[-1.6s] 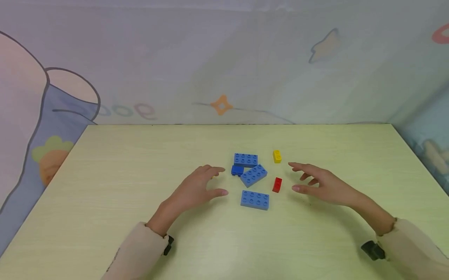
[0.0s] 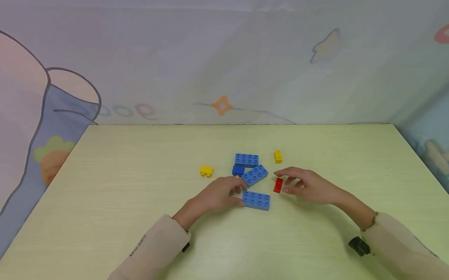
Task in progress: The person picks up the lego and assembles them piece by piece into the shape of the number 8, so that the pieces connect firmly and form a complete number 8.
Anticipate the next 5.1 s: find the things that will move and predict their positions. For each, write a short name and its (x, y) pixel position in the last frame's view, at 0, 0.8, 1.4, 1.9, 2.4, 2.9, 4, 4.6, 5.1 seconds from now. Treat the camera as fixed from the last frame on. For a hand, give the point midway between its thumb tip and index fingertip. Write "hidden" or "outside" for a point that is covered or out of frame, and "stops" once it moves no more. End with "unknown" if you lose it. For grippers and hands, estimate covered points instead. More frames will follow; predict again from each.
small red lego brick: (279, 185) (279, 187) (281, 188) (281, 189) (281, 189) (276, 190) (268, 194) stops
right hand: (274, 180) (276, 183) (281, 186) (280, 185) (277, 187) (272, 189) (263, 192) stops

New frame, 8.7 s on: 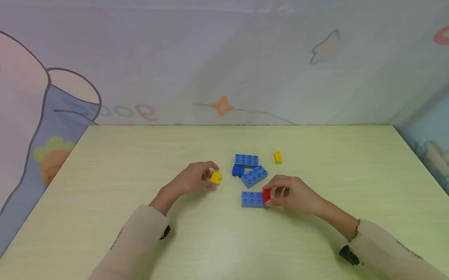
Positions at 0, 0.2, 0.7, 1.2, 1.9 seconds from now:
small yellow lego brick: (215, 178) (215, 178) (216, 177) (215, 178) (237, 186)
left hand: (216, 176) (218, 177) (219, 178) (218, 178) (236, 184)

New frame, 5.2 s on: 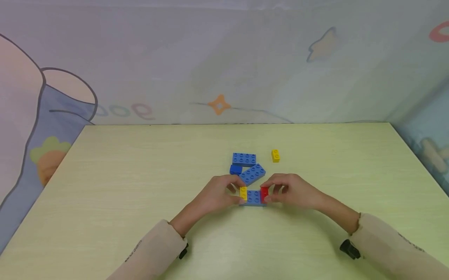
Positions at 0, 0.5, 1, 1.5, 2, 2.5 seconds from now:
large light blue lego brick: (252, 174) (252, 174) (254, 175) (258, 175) (258, 174) (263, 173)
right hand: (260, 190) (263, 173) (262, 174) (263, 172) (261, 174) (266, 173)

